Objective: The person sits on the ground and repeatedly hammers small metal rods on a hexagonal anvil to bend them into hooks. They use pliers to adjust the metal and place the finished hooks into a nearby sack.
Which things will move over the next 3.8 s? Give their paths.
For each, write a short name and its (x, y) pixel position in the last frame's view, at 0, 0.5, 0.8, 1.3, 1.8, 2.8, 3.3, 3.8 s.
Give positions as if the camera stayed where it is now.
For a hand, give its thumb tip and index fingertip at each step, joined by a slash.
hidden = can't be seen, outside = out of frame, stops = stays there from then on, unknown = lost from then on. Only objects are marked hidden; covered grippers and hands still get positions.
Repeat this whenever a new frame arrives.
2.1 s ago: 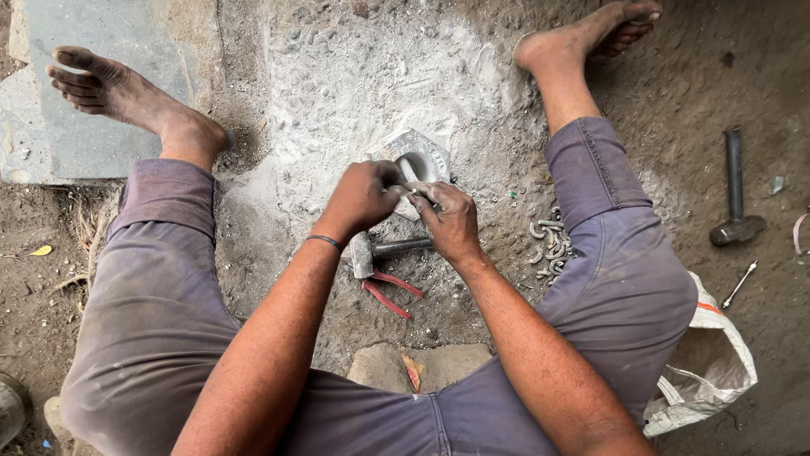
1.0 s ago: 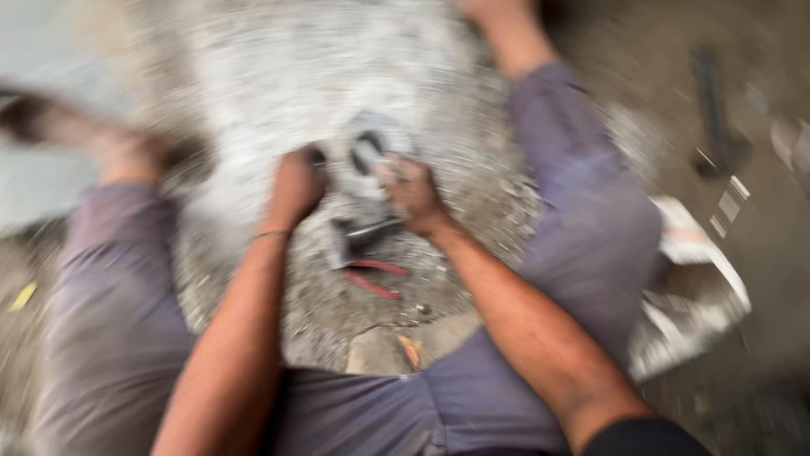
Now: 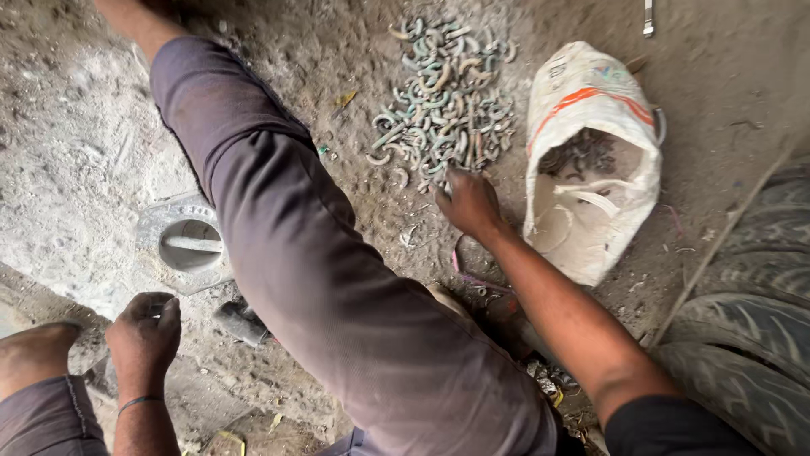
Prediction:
right hand: (435, 184)/(444, 183) (405, 173)/(410, 155) (410, 174)/(416, 170) (408, 164)/(414, 158) (401, 165)/(405, 155) (399, 136)/(408, 119) (415, 125)/(419, 130) (435, 43)/(447, 16)

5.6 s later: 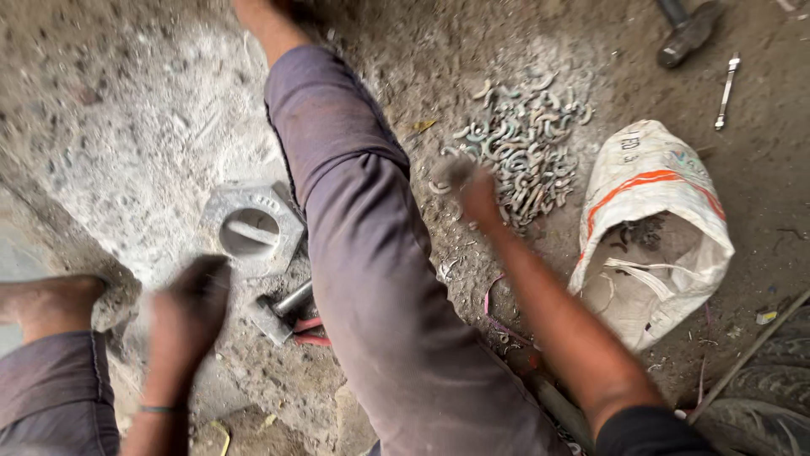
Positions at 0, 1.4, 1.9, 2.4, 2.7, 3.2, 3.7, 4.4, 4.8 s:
red-handled pliers: (308, 333) (259, 364) (598, 344) hidden hidden hidden hidden hidden hidden
small metal rod piece: hidden (184, 235) (39, 363) (68, 348) (77, 393) (113, 411) (148, 384) (133, 329) (165, 333)
left hand: (230, 274)/(227, 263) (179, 246)/(176, 235) outside/(8, 352) (24, 368)/(55, 320) (24, 411)/(75, 357) outside/(120, 375) (82, 409)/(158, 356) (80, 366)/(135, 321) (123, 326)/(145, 305)
right hand: (458, 155)/(459, 168) (356, 316)/(359, 300) (633, 238)/(639, 160) outside/(306, 425) (322, 451)/(302, 415) outside outside (315, 429)/(326, 417) (314, 427)/(325, 417)

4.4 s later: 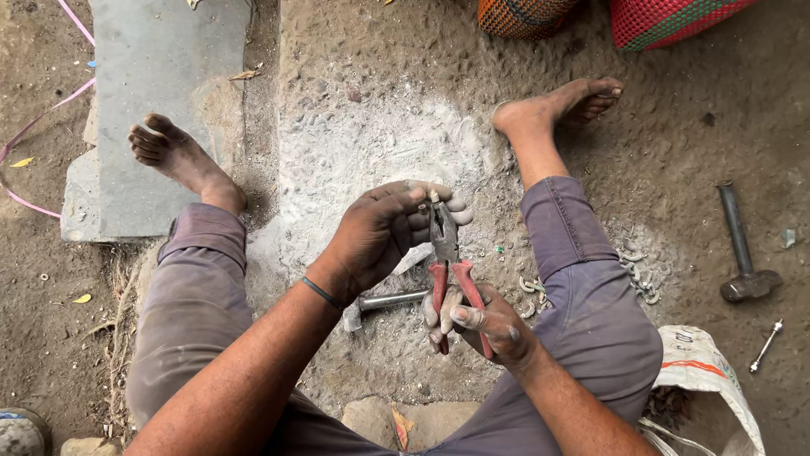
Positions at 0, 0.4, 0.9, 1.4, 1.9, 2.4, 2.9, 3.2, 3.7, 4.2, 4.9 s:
red-handled pliers: (451, 270) (446, 273) (463, 262) (471, 255) (465, 260) (417, 211) (473, 251) (472, 262) (460, 260) (454, 264) (445, 265)
small metal rod piece: (434, 198) (430, 213) (454, 189) (461, 184) (432, 168) (410, 156) (440, 177) (434, 189) (427, 187) (421, 195) (419, 200)
left hand: (420, 193)/(443, 194) (425, 195)/(430, 196) (406, 202)/(440, 180) (394, 216)/(398, 210) (419, 234)/(425, 217) (700, 385)/(731, 364) (414, 180)/(427, 176) (426, 180)/(446, 187) (420, 183)/(425, 185) (403, 182)/(412, 182) (408, 188)/(410, 185)
right hand: (460, 317)/(448, 328) (458, 316)/(447, 327) (476, 310)/(464, 322) (477, 302)/(467, 311) (431, 270)/(438, 249) (438, 263)/(439, 264) (457, 279)/(442, 286) (469, 295)/(454, 312) (458, 297)/(436, 302) (451, 301)/(435, 311) (441, 304)/(432, 311)

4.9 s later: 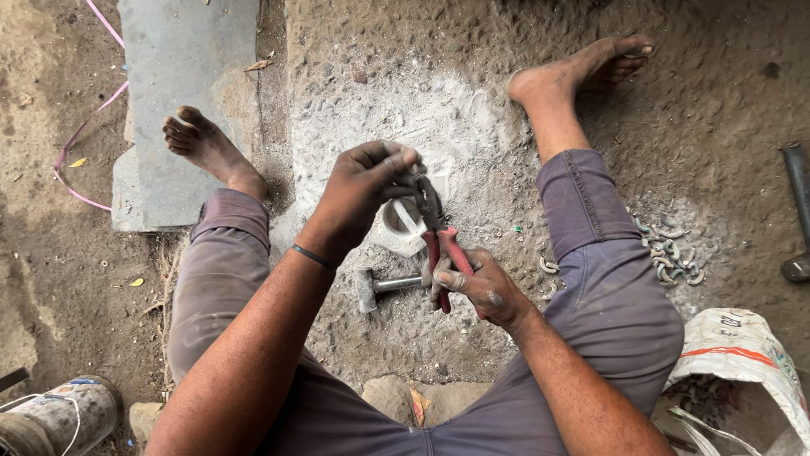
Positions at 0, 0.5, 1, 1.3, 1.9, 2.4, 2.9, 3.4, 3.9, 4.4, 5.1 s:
red-handled pliers: (439, 237) (432, 269) (391, 292) stops
dusty silver hammer: (385, 286) (385, 286) (385, 286) (387, 272) (389, 271) (392, 201) (399, 194) (403, 188) (409, 185) (404, 182) (404, 173)
small metal rod piece: (419, 170) (384, 192) (388, 202) (387, 199) (384, 194) (383, 192) (387, 192) stops
left hand: (406, 157)/(409, 154) (380, 185)/(378, 185) (376, 199)/(376, 200) (377, 207)/(379, 208) (375, 193)/(372, 187) stops
right hand: (442, 279)/(436, 286) (437, 295)/(447, 291) (432, 287)/(438, 279) (442, 279)/(438, 257) (418, 296)/(431, 289) (412, 228)/(427, 239) (419, 224)/(431, 238) (422, 218)/(434, 232) (430, 219)/(440, 232) (427, 215)/(438, 227) (420, 208)/(435, 223)

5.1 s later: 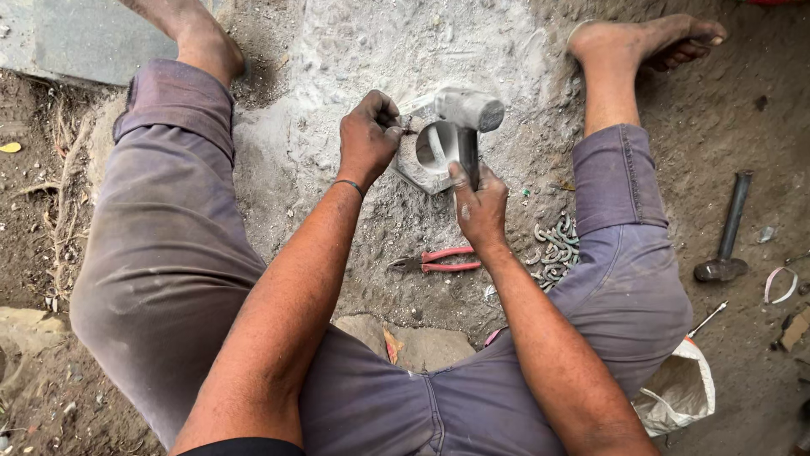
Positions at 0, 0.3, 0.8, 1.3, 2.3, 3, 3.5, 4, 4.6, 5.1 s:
dusty silver hammer: (468, 130) (454, 144) (432, 156) (441, 153) (452, 146) (443, 151) (445, 149) (449, 147) (441, 153) (441, 154)
right hand: (454, 169)/(453, 186) (443, 178)/(451, 196) (430, 187)/(444, 204) (436, 185)/(443, 202) (437, 183)/(447, 196) (437, 181)/(448, 197) (438, 181)/(448, 200) (440, 178)/(450, 195) (436, 182)/(447, 198) (432, 185)/(441, 199)

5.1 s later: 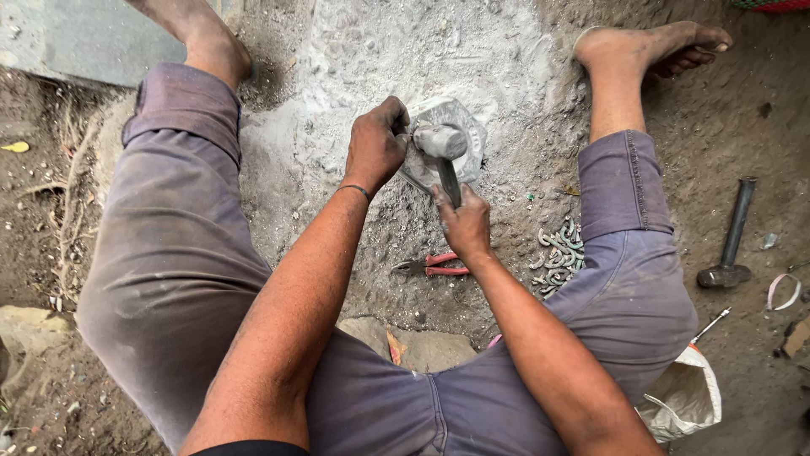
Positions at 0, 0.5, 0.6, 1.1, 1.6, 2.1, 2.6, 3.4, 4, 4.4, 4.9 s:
dusty silver hammer: (444, 157) (438, 155) (447, 152) (442, 154) (450, 152) (439, 156) (441, 155) (439, 157) (442, 156) (474, 151) (438, 182)
right hand: (435, 188)/(444, 202) (434, 187)/(447, 202) (443, 183)/(454, 201) (436, 185)/(450, 202) (444, 184)/(455, 200) (437, 186)/(450, 200) (438, 186)/(447, 201) (438, 188)/(446, 201) (440, 187)/(444, 201) (453, 184)/(454, 195) (426, 225)/(436, 237)

